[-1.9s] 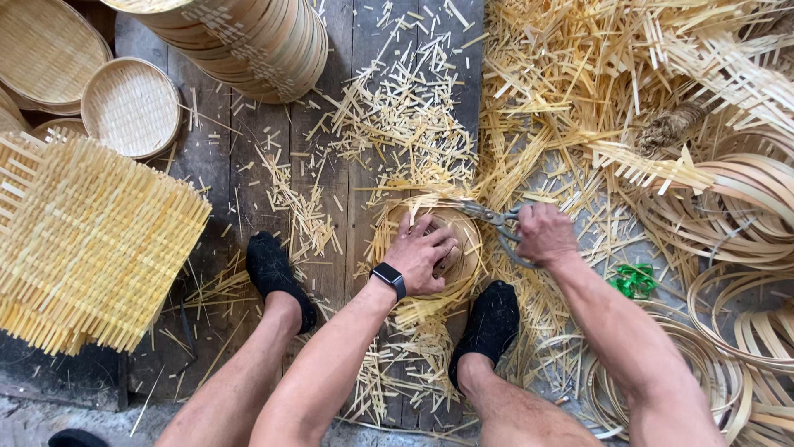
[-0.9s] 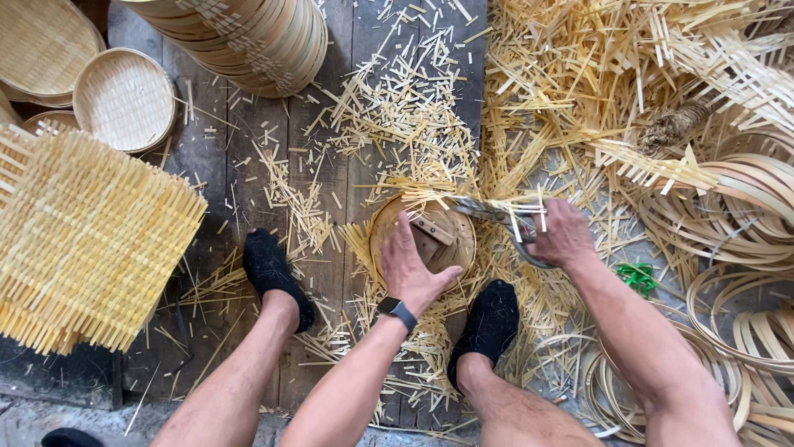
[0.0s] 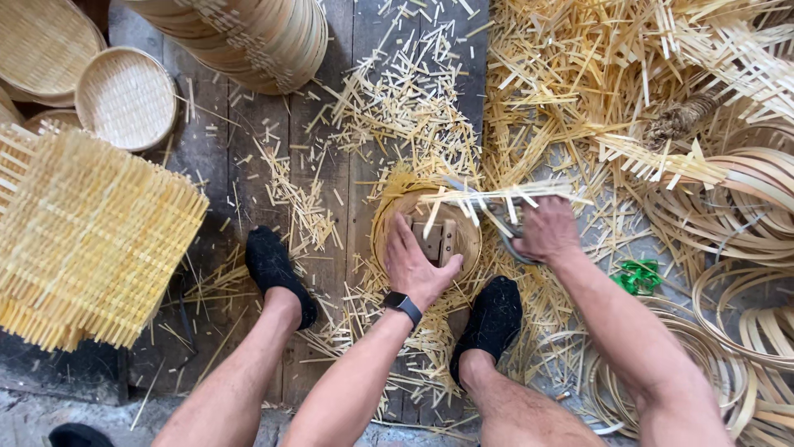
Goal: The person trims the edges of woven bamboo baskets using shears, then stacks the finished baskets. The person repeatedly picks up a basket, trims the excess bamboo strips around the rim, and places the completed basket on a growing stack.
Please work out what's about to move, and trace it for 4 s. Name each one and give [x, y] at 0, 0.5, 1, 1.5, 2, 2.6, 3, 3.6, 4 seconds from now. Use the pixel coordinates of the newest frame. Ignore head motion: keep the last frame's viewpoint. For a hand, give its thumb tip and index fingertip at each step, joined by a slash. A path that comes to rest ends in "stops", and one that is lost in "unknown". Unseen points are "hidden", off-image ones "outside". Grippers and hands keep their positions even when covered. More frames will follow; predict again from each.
metal shears: [499, 220] [494, 220] [495, 219] [492, 218] [505, 205] [570, 196] stops
round wooden mold: [429, 241] [435, 247] [428, 246] [423, 250] [424, 252] [437, 264] [436, 265] [432, 266] [431, 259]
round woven bamboo basket: [427, 241] [432, 244] [426, 246] [422, 250] [424, 253] [437, 261] [437, 262] [433, 266] [431, 259]
left hand: [455, 257]/[391, 209] [450, 278]/[429, 202] [453, 275]/[449, 217] [433, 296]/[461, 242] [444, 281]/[460, 261] [445, 212]/[437, 208] [431, 205]/[423, 199] [391, 238]/[382, 237] [395, 281]/[408, 284]
right hand: [519, 228]/[529, 200] [523, 231]/[538, 220] [515, 215]/[528, 211] [519, 218]/[528, 216] [516, 218]/[525, 216] [478, 248]/[483, 250] [485, 238]/[484, 237] [483, 255]/[482, 253] [477, 273]/[476, 272]

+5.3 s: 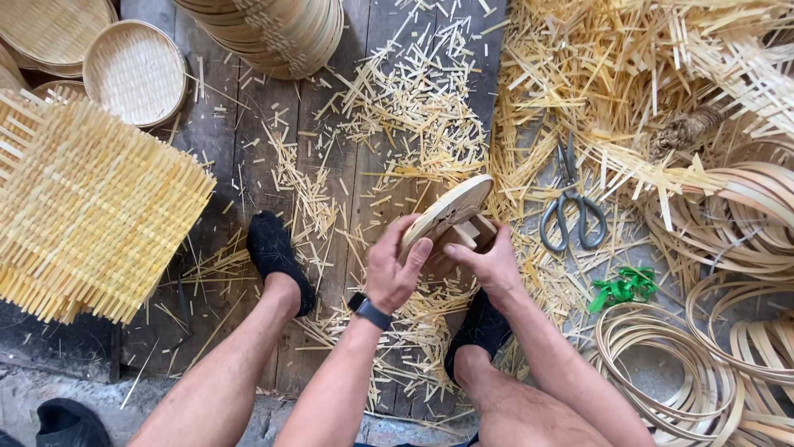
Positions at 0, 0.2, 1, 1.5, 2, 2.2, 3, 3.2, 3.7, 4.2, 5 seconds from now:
round wooden mold: [452, 223] [453, 224] [482, 266] [469, 279] [471, 279] [466, 246] [439, 221] [439, 221] hidden hidden hidden
round woven bamboo basket: [444, 214] [448, 214] [387, 208] outside outside outside stops
woven bamboo mat: [102, 209] [102, 209] [102, 209] [102, 209] [102, 209] [102, 209] [106, 207] [164, 175] [439, 215] [435, 217] [445, 217]
left hand: [424, 244]/[417, 219] [423, 232]/[422, 211] [435, 243]/[431, 219] outside outside [338, 83]/[317, 54] [168, 227]/[148, 196] [228, 236]/[214, 204] [404, 237]/[370, 204] [379, 226]/[366, 207] [316, 211]/[286, 192]
right hand: [449, 251]/[484, 220] [454, 253]/[486, 219] [515, 283]/[500, 240] [505, 296]/[490, 256] [506, 293]/[492, 253] [499, 267]/[481, 229] [510, 251]/[489, 255] [516, 241]/[497, 242] [487, 231]/[494, 215] [522, 233]/[536, 220] [775, 440]/[772, 425]

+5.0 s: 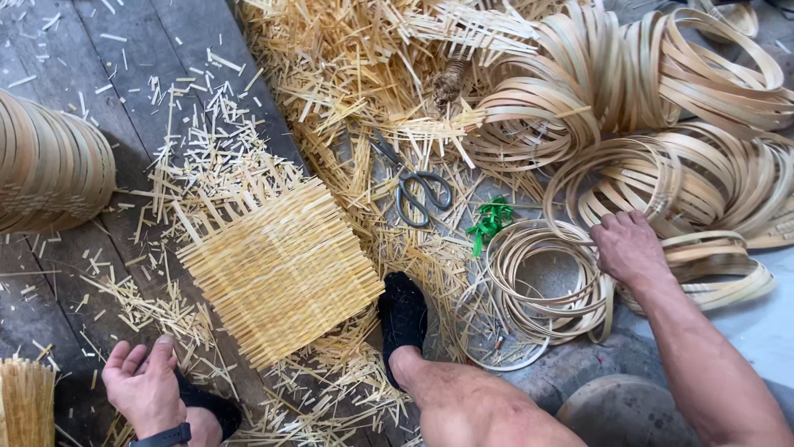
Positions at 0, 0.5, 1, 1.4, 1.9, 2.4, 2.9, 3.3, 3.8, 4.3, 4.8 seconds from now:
thin bamboo hoop: [610, 192] [601, 219] [534, 170] [341, 240] [279, 230] [311, 284] [313, 328] [340, 347] [237, 282] [273, 292] [284, 264]
thin bamboo hoops: [617, 186] [606, 211] [548, 204] stops
left hand: [167, 340]/[126, 345] [175, 316]/[139, 318] [294, 282]/[276, 262] [242, 257]/[279, 260] [171, 278]/[202, 260] [198, 294]/[246, 288] [193, 286]/[275, 290] [207, 286]/[264, 320] [119, 323]/[149, 299] [176, 284]/[189, 307] [234, 295]/[226, 293]
right hand: [604, 245]/[598, 236] [599, 278]/[597, 269] [628, 224]/[610, 222] [418, 191]/[397, 179] [339, 157]/[322, 162] [308, 181]/[310, 214] [274, 307]/[240, 279] [271, 313]/[266, 310] [281, 182]/[279, 215] [299, 198]/[316, 225] [324, 231]/[327, 216]

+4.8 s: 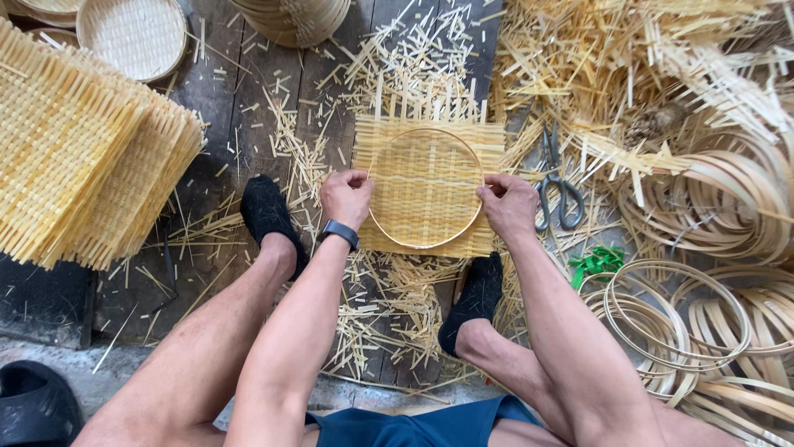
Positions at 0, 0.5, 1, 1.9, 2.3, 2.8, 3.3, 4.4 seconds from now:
woven bamboo mat: [427, 184] [427, 184] [427, 184] [439, 168] [439, 164] [434, 180] [420, 194] [428, 204]
left hand: [370, 181]/[365, 175] [368, 186]/[360, 181] [370, 188]/[361, 183] [437, 124]/[437, 116] [433, 125]/[433, 115] [440, 118]/[430, 135] [429, 132]/[423, 140] [393, 157]/[373, 122]
right hand: [478, 187]/[489, 177] [477, 190]/[481, 185] [479, 193]/[483, 185] [391, 237]/[398, 182] [396, 218]/[394, 186] [454, 128]/[451, 136] [461, 145]/[453, 161] [424, 132]/[438, 118]

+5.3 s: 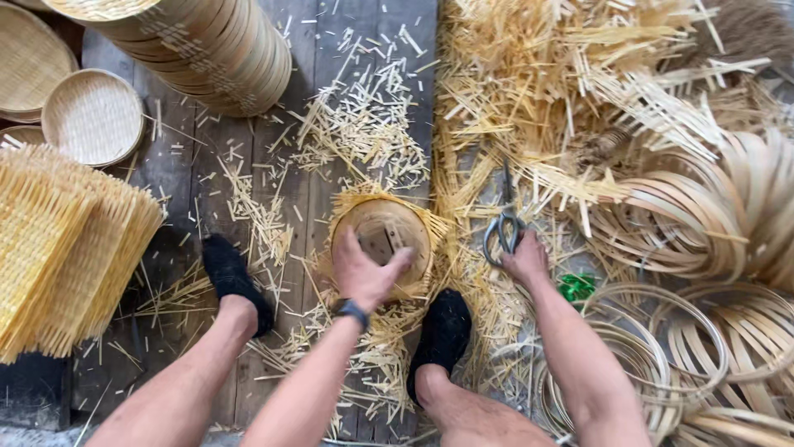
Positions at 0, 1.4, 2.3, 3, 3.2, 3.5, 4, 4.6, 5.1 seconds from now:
metal shears: [506, 221] [453, 237] [452, 232] [455, 228] [460, 229] [453, 227] [464, 232] [452, 226] [462, 231]
round wooden mold: [382, 242] [395, 250] [397, 262] [398, 263] [394, 260] stops
woven bamboo mat: [385, 242] [394, 248] [391, 258] [395, 261] [392, 261] stops
left hand: [402, 255]/[350, 230] [422, 255]/[380, 218] [404, 298]/[417, 230] [397, 280]/[403, 219] [390, 280]/[410, 226] [396, 288]/[421, 230] [405, 282]/[383, 216] [388, 300]/[407, 227] [402, 282]/[393, 223]
right hand: [501, 257]/[523, 236] [462, 242]/[484, 236] [466, 230]/[476, 222] [475, 235]/[488, 222] [484, 226]/[490, 223] [478, 220]/[483, 222] [482, 222]/[493, 223] [481, 226]/[479, 219] [482, 229]/[481, 223]

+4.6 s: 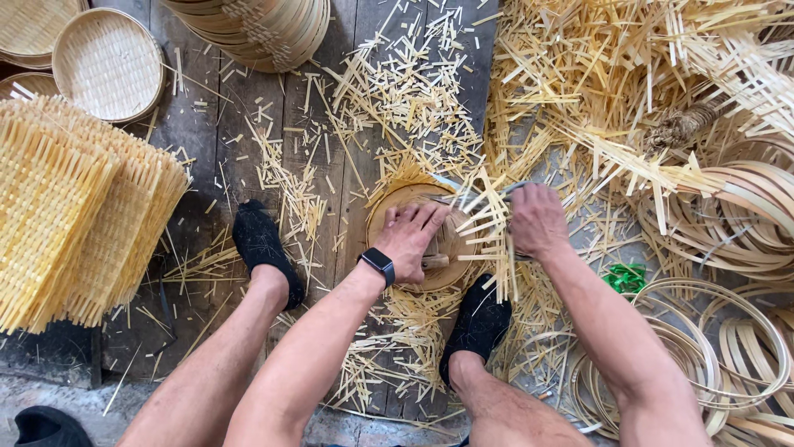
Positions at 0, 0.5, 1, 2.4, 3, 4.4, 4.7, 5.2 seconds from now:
metal shears: [491, 204] [503, 210] [506, 215] [583, 222] stops
round wooden mold: [424, 237] [425, 235] [422, 237] [435, 247] [432, 245] [450, 244] [474, 251] [540, 237]
woven bamboo mat: [423, 236] [423, 235] [421, 237] [434, 244] [431, 244] [444, 220] [399, 232] [399, 201]
left hand: [417, 279]/[446, 204] [434, 262]/[432, 198] [415, 263]/[445, 219] [436, 198]/[424, 189] [384, 235]/[376, 230] [433, 238]/[429, 212] [353, 206]/[364, 210] [363, 262]/[371, 229]
right hand: [524, 208]/[523, 200] [525, 210]/[524, 204] [523, 214]/[530, 215] [474, 215]/[479, 215] [480, 253]/[478, 254] [451, 257]/[441, 231] [507, 271]/[480, 237] [568, 266]/[548, 230]

